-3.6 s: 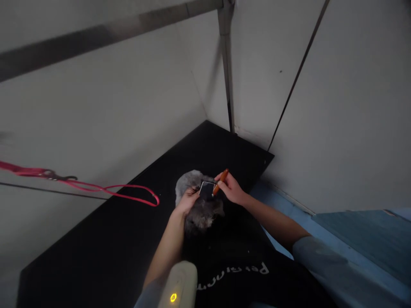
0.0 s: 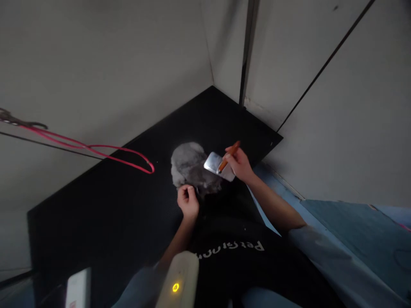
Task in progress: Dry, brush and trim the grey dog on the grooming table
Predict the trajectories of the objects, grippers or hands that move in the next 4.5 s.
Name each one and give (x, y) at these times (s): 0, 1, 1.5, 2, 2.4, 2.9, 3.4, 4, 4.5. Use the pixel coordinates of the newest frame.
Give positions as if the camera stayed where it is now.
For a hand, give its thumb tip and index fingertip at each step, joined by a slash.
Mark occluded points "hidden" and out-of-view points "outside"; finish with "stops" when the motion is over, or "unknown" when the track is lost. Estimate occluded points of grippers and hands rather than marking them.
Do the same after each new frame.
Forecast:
slicker brush with orange handle: (222, 164) (198, 165) (200, 165) (206, 169) (237, 161) (202, 196) (193, 185) (196, 179) (197, 180)
small grey dog: (194, 169) (193, 174) (194, 174) (189, 179) (188, 177) (190, 173) (191, 169) (193, 167) (187, 172)
left hand: (192, 185)/(193, 188) (195, 181)/(197, 176) (191, 184)/(193, 176) (185, 189)/(185, 185) (187, 194)/(178, 195) (173, 175)/(169, 179) (174, 170)/(167, 171) (181, 164)/(181, 164) (195, 159)/(193, 160)
right hand: (224, 155)/(224, 151) (191, 160)/(190, 157) (194, 162)/(194, 158) (208, 162)/(210, 157) (243, 173)/(238, 172) (198, 208)/(192, 208) (193, 212)/(187, 210) (191, 206)/(187, 207) (190, 205)/(187, 204)

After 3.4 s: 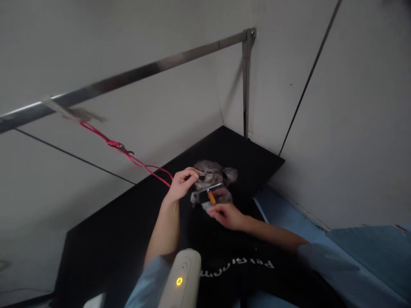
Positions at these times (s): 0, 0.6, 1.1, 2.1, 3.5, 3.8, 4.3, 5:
slicker brush with orange handle: (211, 197) (213, 192) (215, 192) (218, 195) (213, 203) (211, 206) (206, 207) (205, 213)
small grey dog: (211, 179) (213, 178) (208, 183) (212, 184) (214, 183) (211, 184) (208, 186) (208, 189)
left hand: (201, 179)/(196, 180) (205, 175)/(205, 176) (214, 172)/(212, 175) (220, 166)/(217, 170) (223, 168)/(220, 172) (213, 169)/(211, 175) (187, 175)/(190, 180) (189, 178)/(187, 184)
right hand: (211, 219)/(206, 219) (210, 214)/(206, 216) (209, 212)/(206, 213) (209, 221)/(208, 222) (209, 216)/(206, 217) (211, 219)/(208, 221) (212, 219)/(207, 222) (209, 232)/(205, 234)

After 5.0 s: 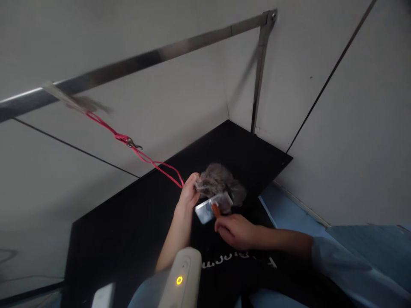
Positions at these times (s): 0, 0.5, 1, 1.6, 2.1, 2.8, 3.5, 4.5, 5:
slicker brush with orange handle: (215, 209) (222, 215) (220, 218) (218, 232) (219, 213) (223, 213) (235, 196) (232, 178) (224, 204)
small grey dog: (218, 185) (219, 189) (218, 191) (217, 193) (220, 184) (219, 184) (211, 188) (209, 195) (209, 199)
left hand: (199, 173)/(197, 178) (200, 185)/(196, 188) unknown
right hand: (220, 227)/(216, 228) (222, 237)/(218, 238) (222, 242)/(217, 242) (220, 265)/(217, 252) (231, 219)/(231, 218) (239, 206)/(238, 207) (241, 201)/(239, 201) (237, 180)/(238, 181) (222, 191)/(223, 183)

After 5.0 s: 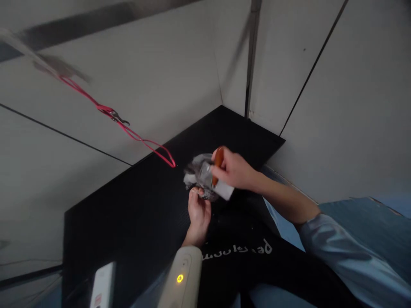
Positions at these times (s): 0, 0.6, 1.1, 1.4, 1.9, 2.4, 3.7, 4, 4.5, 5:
slicker brush with orange handle: (216, 176) (234, 170) (251, 172) (246, 171) (240, 158) (228, 160) (228, 156) (235, 150) (231, 152) (212, 163)
small grey dog: (202, 176) (207, 179) (212, 169) (214, 170) (215, 170) hidden (209, 164) (210, 164) (210, 166) (210, 171)
left hand: (197, 187)/(199, 196) (193, 189)/(193, 197) (235, 185)/(231, 177) (233, 181)/(225, 178) (221, 173)/(217, 181) unknown
right hand: (214, 164)/(215, 157) (241, 161)/(245, 160) (256, 170)/(259, 169) (251, 165)/(253, 165) (243, 154)/(244, 154) (232, 153)/(234, 153) (225, 151)/(226, 148) (232, 147)/(232, 146) (227, 150)/(227, 148) (203, 160)/(203, 159)

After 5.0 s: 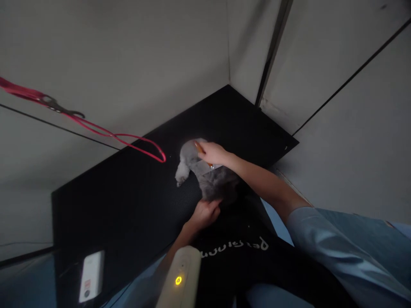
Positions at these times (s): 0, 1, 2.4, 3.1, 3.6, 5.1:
slicker brush with orange handle: (209, 165) (227, 157) (222, 174) (209, 182) (206, 190) (222, 166)
small grey dog: (205, 173) (203, 166) (195, 179) (196, 181) (196, 177) (200, 175)
left hand: (216, 207)/(224, 201) (218, 192)/(222, 187) (185, 214)/(185, 209) (197, 220)/(202, 217) (200, 221)/(202, 220) (201, 194)/(200, 182)
right hand: (198, 161)/(198, 159) (228, 151)/(229, 152) (221, 181)/(223, 180) (213, 172)/(215, 170) (213, 172)/(214, 171) (226, 168)/(227, 168)

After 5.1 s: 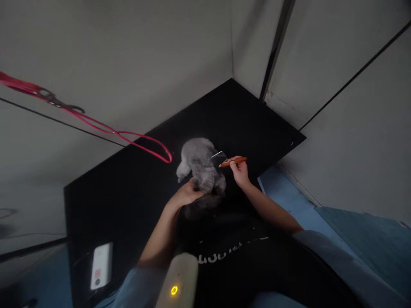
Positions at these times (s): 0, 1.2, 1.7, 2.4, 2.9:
slicker brush with orange handle: (223, 163) (203, 172) (205, 182) (225, 161) (229, 181)
left hand: (203, 190)/(202, 178) (217, 202)/(218, 186) (218, 200)/(220, 185) (205, 193)/(207, 185) (214, 183)/(213, 173)
right hand: (228, 164)/(229, 164) (193, 164)/(195, 162) (193, 168)/(195, 165) (216, 157)/(219, 156) (240, 170)/(242, 167)

